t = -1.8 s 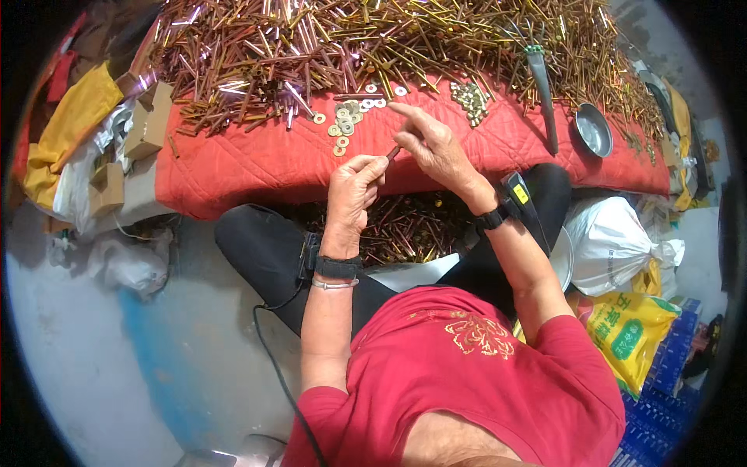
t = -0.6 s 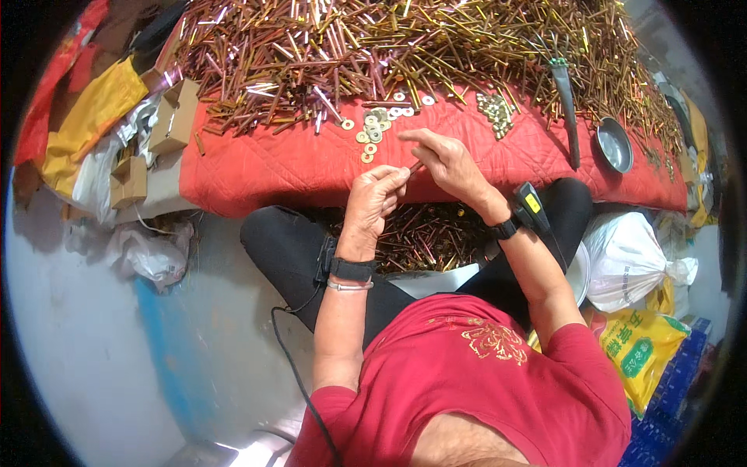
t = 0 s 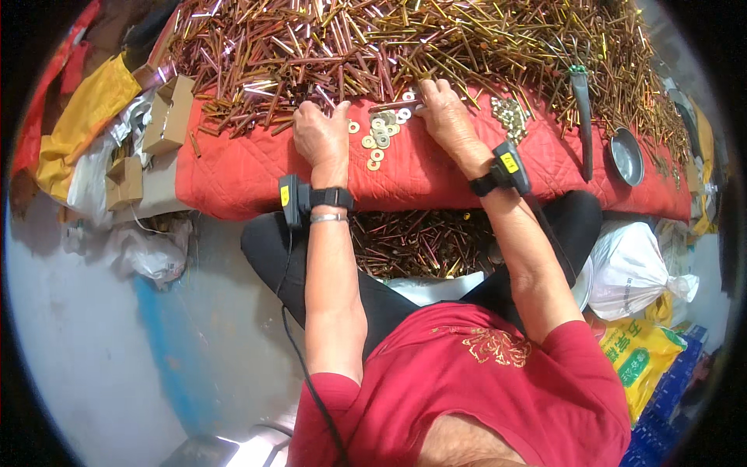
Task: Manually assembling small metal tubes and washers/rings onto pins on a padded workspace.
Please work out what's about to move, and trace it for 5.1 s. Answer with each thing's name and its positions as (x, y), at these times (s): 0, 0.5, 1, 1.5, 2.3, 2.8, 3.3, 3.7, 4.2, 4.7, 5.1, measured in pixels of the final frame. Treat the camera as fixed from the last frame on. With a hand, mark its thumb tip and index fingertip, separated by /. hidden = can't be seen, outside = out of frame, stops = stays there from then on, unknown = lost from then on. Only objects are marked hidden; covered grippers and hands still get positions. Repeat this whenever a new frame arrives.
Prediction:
copper-colored metal tube: hidden hidden (327, 118) (343, 127) (389, 144) (408, 162) (407, 165) (403, 163) (398, 161) (418, 184) (420, 187)
copper-colored metal tube: hidden hidden hidden hidden (374, 163) (381, 162) (370, 158) (378, 161) (388, 166) (398, 170) (401, 172)
gold metal pin: hidden (433, 103) (432, 123) (431, 144) (441, 149) (459, 144) (438, 167) (418, 179) (395, 193) (431, 160) (436, 166)
flat metal washer: hidden (421, 111) (423, 129) (424, 147) (432, 146) (444, 140) (431, 165) (414, 177) (394, 191) hidden hidden
left hand: (341, 105)/(317, 110) (316, 132)/(311, 126) (331, 129)/(321, 130) (349, 131)/(350, 131) (376, 160)/(388, 158) (390, 170)/(402, 171) (375, 158)/(381, 157) (398, 142)/(409, 146) (387, 144)/(408, 148) (411, 173)/(426, 181) (416, 178)/(425, 187)
right hand: (421, 106)/(424, 88) (458, 131)/(446, 117) (402, 137)/(389, 128) (444, 149)/(439, 144) (447, 155)/(440, 147) (460, 150)/(451, 134) (446, 170)/(437, 165) (428, 147)/(425, 136) (491, 109)/(490, 109) (439, 155)/(432, 150) (442, 168)/(436, 162)

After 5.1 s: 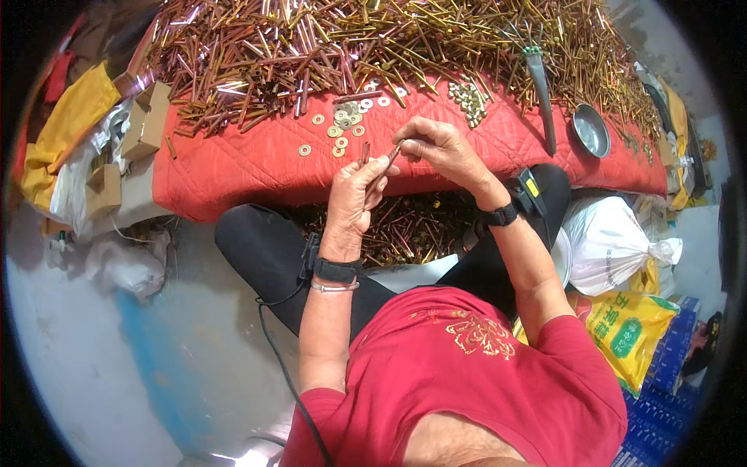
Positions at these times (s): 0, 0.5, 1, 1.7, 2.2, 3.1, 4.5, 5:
copper-colored metal tube: (384, 168) (398, 172) (371, 176) (381, 172) (374, 175) (381, 172) hidden hidden
left hand: (380, 159)/(389, 168) (391, 169)/(397, 174) (370, 161)/(371, 164) (380, 164)/(384, 169) (370, 162)/(379, 170) (375, 164)/(383, 171) (349, 132)/(347, 116) (381, 132)/(384, 115)
right hand: (405, 148)/(398, 143) (405, 162)/(407, 159) (382, 147)/(388, 146) (391, 147)/(395, 139) (390, 148)/(399, 153) (391, 149)/(399, 145) (415, 112)/(421, 105) (431, 115)/(443, 76)

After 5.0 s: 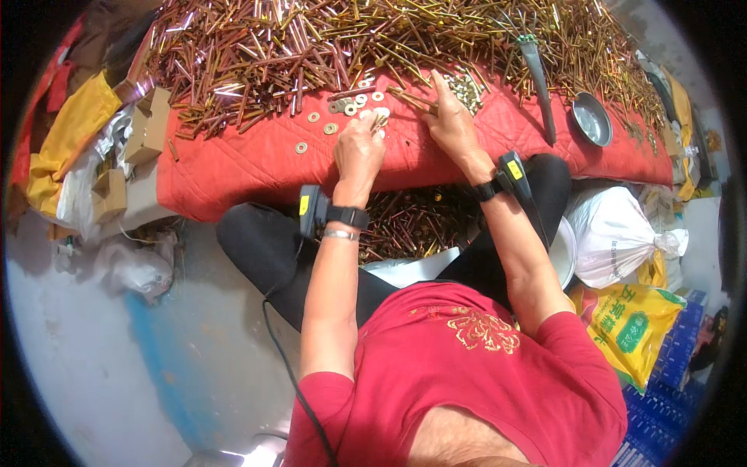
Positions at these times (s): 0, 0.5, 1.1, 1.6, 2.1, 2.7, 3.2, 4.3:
copper-colored metal tube: hidden hidden (372, 131) (351, 133) (358, 137) (371, 136) hidden (402, 154)
gold metal pin: (416, 103) (412, 101) (442, 120) (428, 136) (393, 131) (401, 139) (389, 126) (411, 143)
left hand: (378, 129)/(381, 112) (379, 134)/(384, 121) (394, 142)/(388, 128) (352, 133)/(356, 131) (345, 132)/(345, 127) (353, 134)/(352, 130) (385, 144)/(385, 141) (394, 150)/(396, 155)
right hand: (428, 110)/(438, 70) (422, 103)/(428, 80) (441, 120)/(443, 116) (446, 138)/(438, 131) (403, 126)/(398, 124) (408, 143)/(403, 137) (393, 124)/(392, 109) (419, 138)/(416, 132)

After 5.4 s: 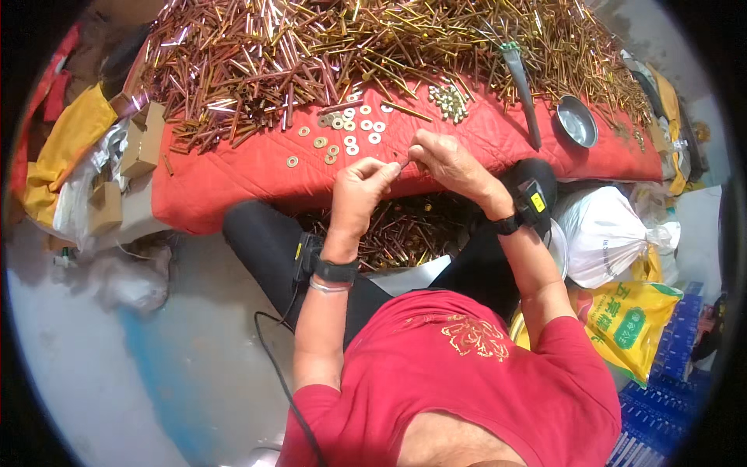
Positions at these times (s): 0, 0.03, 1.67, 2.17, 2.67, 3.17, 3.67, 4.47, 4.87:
copper-colored metal tube: (400, 167) (403, 167) (392, 168) (388, 169) (387, 218) hidden hidden hidden hidden
copper-colored metal tube: (340, 107) (340, 107) (340, 107) (340, 107) (340, 107) (342, 123) (345, 141) (346, 158) (361, 150)
gold metal pin: (407, 111) (407, 111) (407, 111) (407, 111) (401, 107) (412, 106) (402, 109) (398, 116) (391, 152)
left hand: (395, 167)/(395, 177) (398, 168)/(397, 176) (383, 169)/(385, 176) (379, 169)/(381, 177) (376, 146)/(371, 152) (340, 108)/(338, 102) (345, 144)/(340, 136) (332, 151)/(334, 152) (343, 140)/(354, 141)
right hand: (414, 154)/(416, 156) (414, 153)/(416, 156) (393, 153)/(391, 123) (392, 152)/(385, 127) (407, 122)/(407, 109) (415, 105)/(418, 99) (406, 113)/(402, 105) (401, 115)/(395, 110) (396, 157)/(390, 150)

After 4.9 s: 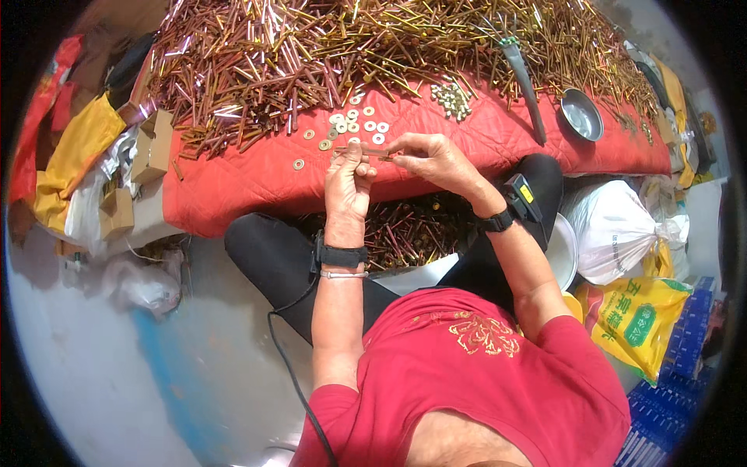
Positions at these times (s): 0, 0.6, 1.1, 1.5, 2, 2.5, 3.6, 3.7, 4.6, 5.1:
copper-colored metal tube: (365, 152) (368, 153) (383, 157) (368, 154) (388, 163) (388, 160) (400, 167) (398, 167) (395, 158) (411, 160)
left hand: (347, 142)/(358, 143) (348, 145)/(356, 148) (385, 150)/(393, 156) (357, 148)/(377, 153) (378, 163)/(387, 167) (380, 157)/(387, 164) (391, 164)/(393, 174) (391, 165)/(392, 175) (387, 158)/(392, 168) (395, 163)/(396, 172)
right hand: (399, 157)/(393, 150) (405, 158)/(399, 149) (395, 126)/(398, 115) (450, 114)/(446, 109) (403, 147)/(398, 143) (409, 149)/(406, 138) (406, 147)/(394, 132) (404, 148)/(391, 130) (408, 149)/(397, 132) (415, 146)/(400, 128)

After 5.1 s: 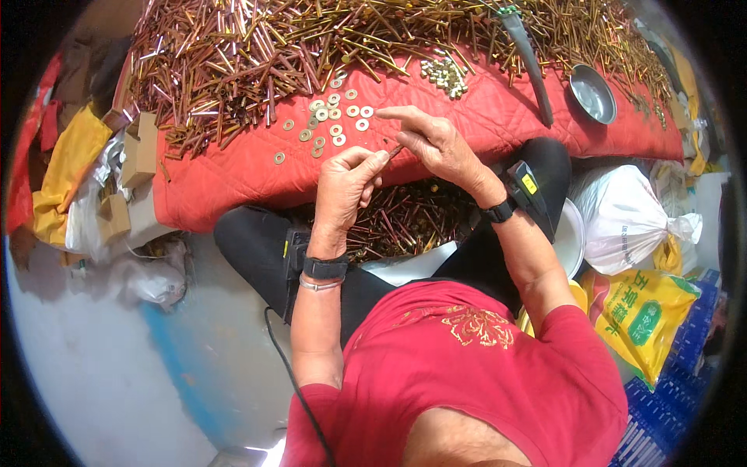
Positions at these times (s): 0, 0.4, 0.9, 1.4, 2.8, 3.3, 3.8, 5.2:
copper-colored metal tube: (393, 153) (379, 155) (387, 164) (384, 189) (368, 174) (371, 166) (371, 167) (362, 197)
gold metal pin: (389, 138) (389, 141) (398, 153) hidden hidden hidden hidden hidden
left hand: (379, 154)/(381, 163) (367, 154)/(375, 162) (372, 165)/(379, 175) (373, 183)/(381, 191) (356, 176)/(355, 188) (360, 168)/(360, 179) (360, 164)/(363, 174) (357, 176)/(337, 159)
right hand: (400, 134)/(382, 114) (395, 144)/(385, 134) (405, 154)/(401, 150) (406, 172)/(403, 173) (380, 161)/(361, 140) (374, 149)/(357, 120) (371, 148)/(360, 120) (378, 131)/(374, 131)

